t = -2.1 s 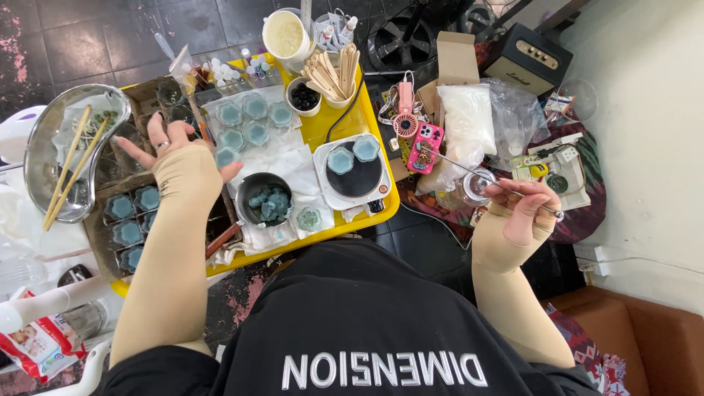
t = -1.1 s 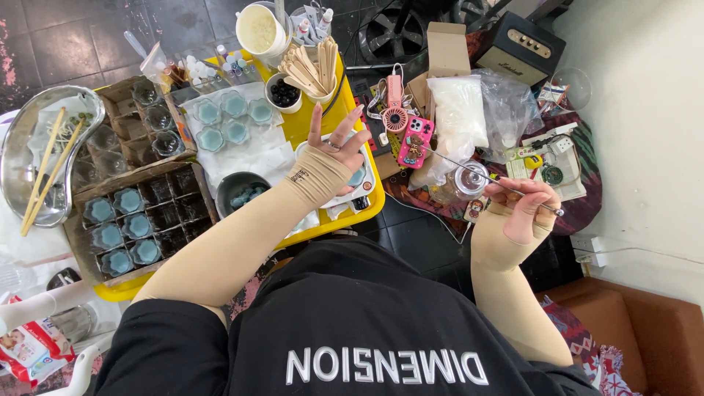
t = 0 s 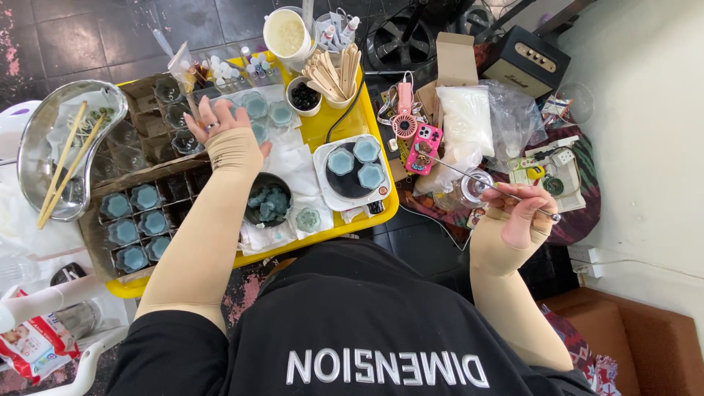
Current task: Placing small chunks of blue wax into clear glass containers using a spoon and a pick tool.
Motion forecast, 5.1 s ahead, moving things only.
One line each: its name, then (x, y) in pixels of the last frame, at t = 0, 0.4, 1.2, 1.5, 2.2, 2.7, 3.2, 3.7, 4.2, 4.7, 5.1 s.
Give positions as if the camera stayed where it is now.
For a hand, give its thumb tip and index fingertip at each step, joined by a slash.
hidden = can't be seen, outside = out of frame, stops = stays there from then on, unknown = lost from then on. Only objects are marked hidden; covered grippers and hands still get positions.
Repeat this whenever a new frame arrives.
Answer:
long metal spoon: (487, 185) (488, 185) (484, 183) (482, 182) (478, 185) (467, 181) (445, 177) (436, 179) (308, 230) (259, 229) (244, 227)
small glass with wax scraps: (308, 220) (308, 220) (308, 220) (308, 220) (308, 220) (308, 220) (308, 220) (308, 220) (295, 218) (270, 213) (262, 208)
small glass of blue wax: (257, 132) (260, 135) (336, 192) (341, 189) (329, 179) stops
left hand: (270, 146)/(238, 116) (268, 152)/(241, 132) (344, 209)/(328, 187) (354, 211)/(325, 180) (341, 209)/(314, 139) (312, 239)/(290, 202) (308, 236)/(292, 219) (307, 237)/(287, 220) (290, 240)/(273, 215) (260, 235)/(240, 211) (243, 228)/(224, 207)
right hand: (540, 200)/(527, 191) (541, 200)/(526, 193) (536, 199)/(521, 189) (533, 197)/(516, 188) (526, 198)/(510, 191) (516, 190)/(502, 183) (495, 184)/(480, 178) (484, 187)/(470, 180) (340, 237)/(334, 236) (273, 257)/(269, 247) (255, 260)/(259, 244)

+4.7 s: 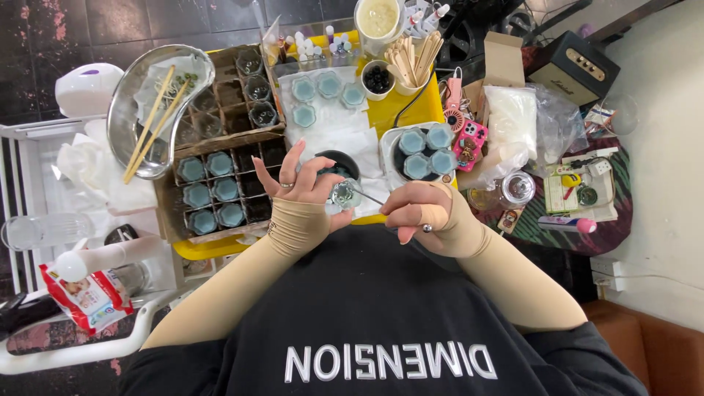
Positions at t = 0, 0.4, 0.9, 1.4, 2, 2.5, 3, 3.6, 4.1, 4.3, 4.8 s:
long metal spoon: (382, 205) (372, 200) (361, 207) (353, 229) (358, 230) (366, 221) (370, 205) (365, 212) (375, 204) (372, 208) (375, 211)
small glass with wax scraps: (343, 195) (335, 188) (333, 184) (331, 185) (332, 183) (334, 183) stops
left hand: (349, 213)/(338, 187) (334, 205)/(324, 182) (333, 202)/(322, 178) (332, 200)/(319, 178) (334, 198)/(320, 177) (335, 197)/(321, 177) (335, 197)/(321, 176) (338, 198)/(323, 174) stops
right hand: (392, 234)/(393, 223) (382, 234)/(386, 219) (365, 244)/(373, 229) (358, 280)/(361, 253) (364, 279)/(368, 252) (377, 262)/(380, 239) (383, 249)/(384, 229) (381, 248)/(373, 233) (385, 248)/(379, 230) (385, 252)/(377, 230) (386, 258)/(377, 231)

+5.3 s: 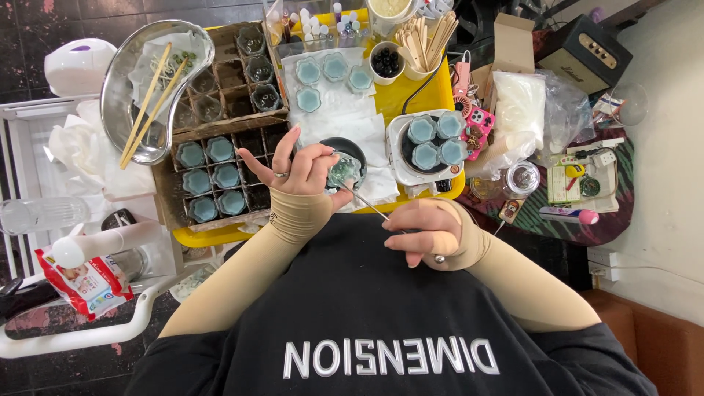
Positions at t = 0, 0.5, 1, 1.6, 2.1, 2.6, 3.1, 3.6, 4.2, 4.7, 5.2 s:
long metal spoon: (385, 218) (386, 207) (386, 206) (405, 197) (410, 204) (411, 204) (405, 189) (376, 166) (386, 167) (381, 175) (371, 176)
small glass with wax scraps: (343, 171) (344, 169) (345, 171) (349, 181) (353, 191) (349, 187) (346, 181) hidden hidden hidden hidden
left hand: (347, 186)/(333, 165) (347, 181)/(333, 165) (350, 184)/(334, 163) (356, 197)/(338, 170) (358, 204)/(343, 178) (355, 201)/(338, 177) (350, 198)/(334, 173) (323, 166)/(327, 146) (320, 163)/(331, 147) (317, 169)/(328, 144) (315, 175)/(326, 149)
right hand: (398, 258)/(393, 239) (396, 246)/(393, 233) (395, 241)/(393, 231) (421, 233)/(413, 216) (441, 240)/(427, 226) (439, 242)/(425, 228) (439, 201)/(426, 203) (409, 169)/(391, 173) (415, 170)/(401, 172) (406, 172)/(396, 178) (383, 183)/(379, 182)

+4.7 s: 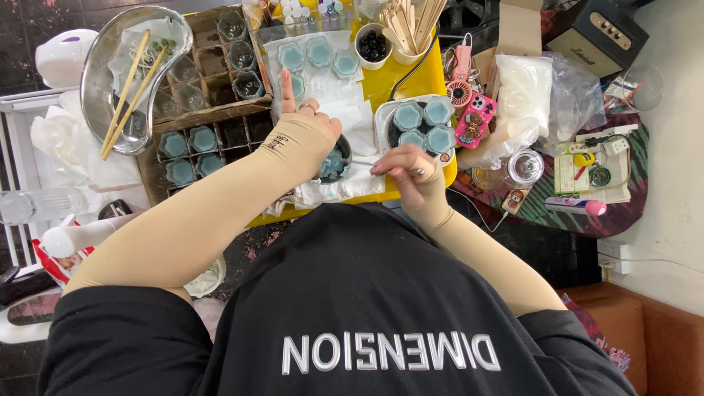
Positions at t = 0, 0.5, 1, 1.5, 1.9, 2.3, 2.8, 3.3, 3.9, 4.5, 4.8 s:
long metal spoon: (370, 166) (360, 168) (353, 167) (348, 165) (347, 168) (355, 164) (356, 166) (361, 161) (445, 141) (507, 155) (481, 154)
small glass with wax scraps: hidden hidden (302, 155) (210, 76) (205, 8) (207, 25) (208, 37) stops
left hand: (308, 161)/(319, 134) (307, 166)/(317, 140) (298, 182)/(296, 146) (226, 95)/(201, 70) (219, 25)/(194, 2) (218, 42)/(196, 18) (218, 46)/(188, 18) (268, 96)/(244, 69) (328, 143)/(320, 131) (427, 177)/(401, 143) (426, 173)/(404, 144)
right hand: (395, 163)/(385, 169) (373, 174)/(368, 174) (372, 182)/(366, 181) (363, 185)/(356, 181) (360, 185)/(352, 183) (368, 182)/(360, 180) (368, 183)/(361, 180) (376, 176)/(368, 175) (495, 138)/(470, 137) (558, 154)/(535, 149) (495, 149)/(484, 151)

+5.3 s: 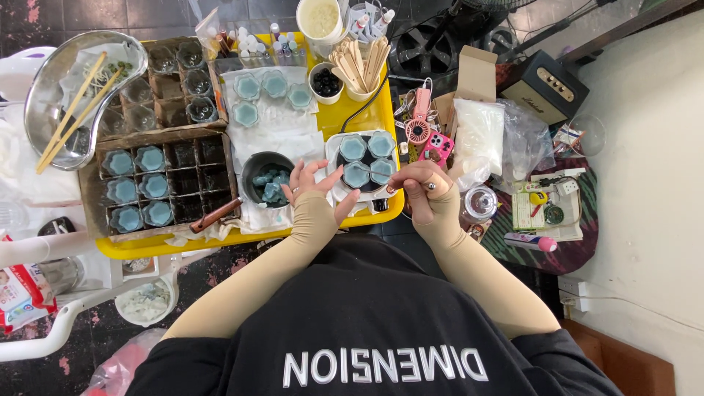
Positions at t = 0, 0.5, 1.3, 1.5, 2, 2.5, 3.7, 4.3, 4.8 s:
long metal spoon: (394, 178) (391, 185) (387, 183) (388, 184) (371, 186) (354, 194) (373, 171) (368, 172) (359, 177)
left hand: (357, 200)/(343, 175) (361, 192)/(341, 176) (349, 185)/(329, 167) (356, 194)/(330, 166) (358, 197)/(339, 170) stops
right hand: (405, 177)/(397, 179) (401, 183)/(393, 187) (397, 185)/(391, 187) (402, 183)/(393, 185) (376, 184)/(372, 185) (355, 199)/(349, 195) (378, 170)/(372, 169) (379, 170)/(366, 167) (374, 181)/(357, 175)

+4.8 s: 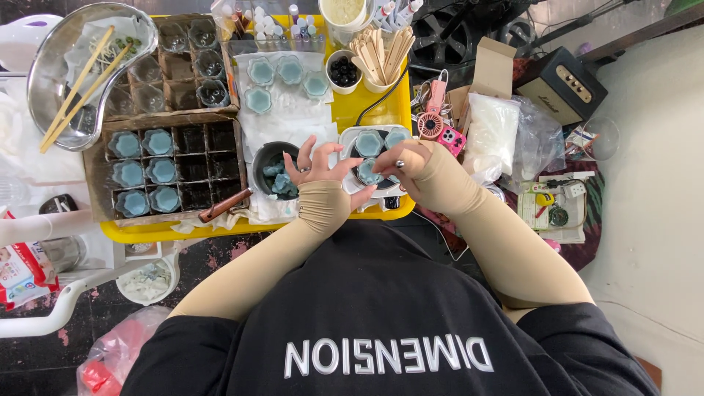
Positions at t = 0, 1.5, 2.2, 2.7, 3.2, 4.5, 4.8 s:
long metal spoon: (382, 168) (382, 179) (411, 164) (422, 146) (377, 124) (365, 135) (362, 134)
left hand: (373, 191)/(359, 164) (372, 191)/(359, 164) (365, 190)/(338, 160) (326, 154)/(328, 129) (344, 147)/(358, 119) (340, 148)/(347, 127) (341, 148)/(346, 128)
right hand: (396, 174)/(381, 167) (393, 186)/(378, 181) (422, 161)/(422, 155) (439, 141)/(438, 138) (382, 127)/(377, 120) (367, 140)/(364, 133) (363, 140)/(362, 133)

